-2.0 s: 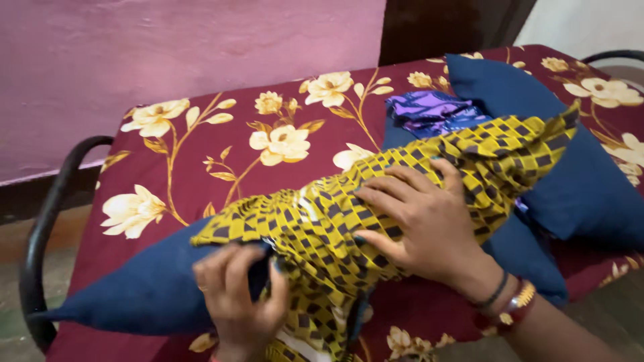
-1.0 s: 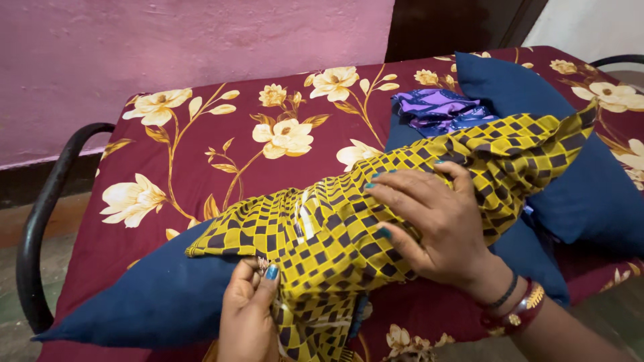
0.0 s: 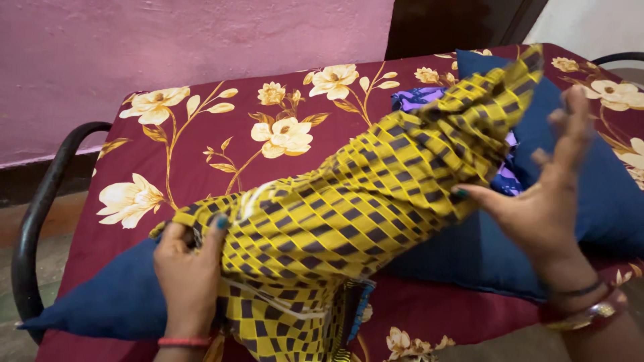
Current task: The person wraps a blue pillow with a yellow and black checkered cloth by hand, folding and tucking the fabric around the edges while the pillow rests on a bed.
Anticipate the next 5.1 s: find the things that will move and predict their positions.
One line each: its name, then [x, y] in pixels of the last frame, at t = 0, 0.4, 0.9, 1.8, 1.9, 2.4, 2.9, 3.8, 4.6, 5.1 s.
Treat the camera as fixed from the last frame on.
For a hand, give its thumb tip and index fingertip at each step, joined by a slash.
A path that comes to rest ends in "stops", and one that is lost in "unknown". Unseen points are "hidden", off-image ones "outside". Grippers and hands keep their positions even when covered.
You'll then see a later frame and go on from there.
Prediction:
blue pillow: [116, 294] [129, 309] [156, 158] [228, 252] [222, 248] [228, 301] [215, 308] [169, 279] [153, 281] [140, 281]
yellow and black checkered cloth: [342, 211] [358, 216] [399, 213] [399, 233] [399, 233] [361, 231] [360, 234] [353, 217] [361, 213] [368, 210]
left hand: [223, 221]/[215, 217] [232, 280]/[231, 250] [283, 97]/[270, 56] [288, 248]/[284, 249] [268, 234]/[266, 237] [156, 207]/[155, 198] [306, 312]/[289, 327] [262, 220]/[275, 224] [232, 270]/[226, 256] [235, 270]/[213, 209]
right hand: [468, 189]/[571, 104] [452, 194]/[465, 164] [513, 101]/[538, 102] [357, 252]/[361, 208] [347, 260]/[349, 214] [360, 274]/[365, 229] [359, 275]/[363, 228] [409, 235]/[387, 201] [383, 195]/[369, 164] [375, 199]/[370, 170]

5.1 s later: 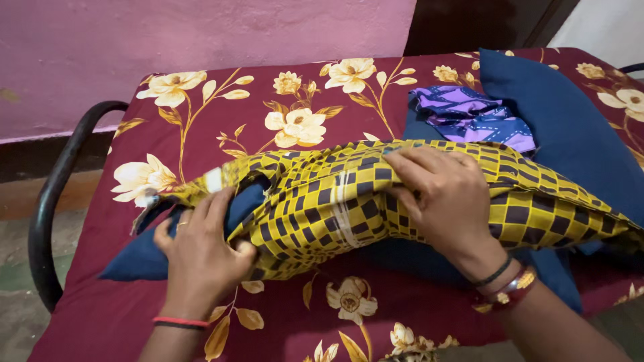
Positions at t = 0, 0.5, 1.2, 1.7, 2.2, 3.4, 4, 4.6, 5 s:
blue pillow: [151, 253] [66, 225] [135, 220] [102, 215] [116, 217] [226, 239] [217, 236] [186, 226] [165, 208]
yellow and black checkered cloth: [382, 199] [382, 180] [368, 183] [361, 188] [362, 191] [406, 220] [397, 220] [410, 202] [400, 204]
left hand: [243, 251]/[225, 188] [204, 185]/[211, 148] [273, 262]/[199, 254] [172, 265]/[185, 268] [180, 252]/[124, 230] [284, 270]/[278, 261] [249, 287]/[257, 295] [337, 291]/[258, 247] [222, 239]/[230, 209]
right hand: [390, 188]/[387, 157] [409, 124]/[406, 101] [351, 149]/[351, 108] [355, 155]/[355, 111] [378, 146]/[378, 127] [358, 245]/[353, 213] [359, 312]/[348, 251] [378, 217]/[354, 203] [368, 181]/[358, 138]

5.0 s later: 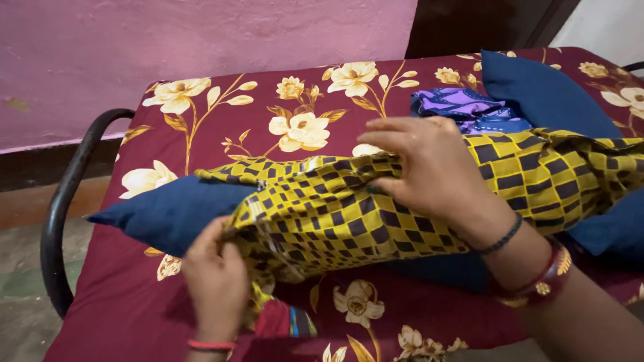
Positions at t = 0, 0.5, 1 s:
blue pillow: [171, 211] [144, 195] [133, 226]
yellow and black checkered cloth: [402, 206] [390, 202] [399, 215]
left hand: [227, 242]/[234, 212] [194, 194]/[196, 179] [216, 227]/[213, 181]
right hand: [370, 183]/[360, 141] [434, 180]/[438, 160] [541, 219]/[615, 178]

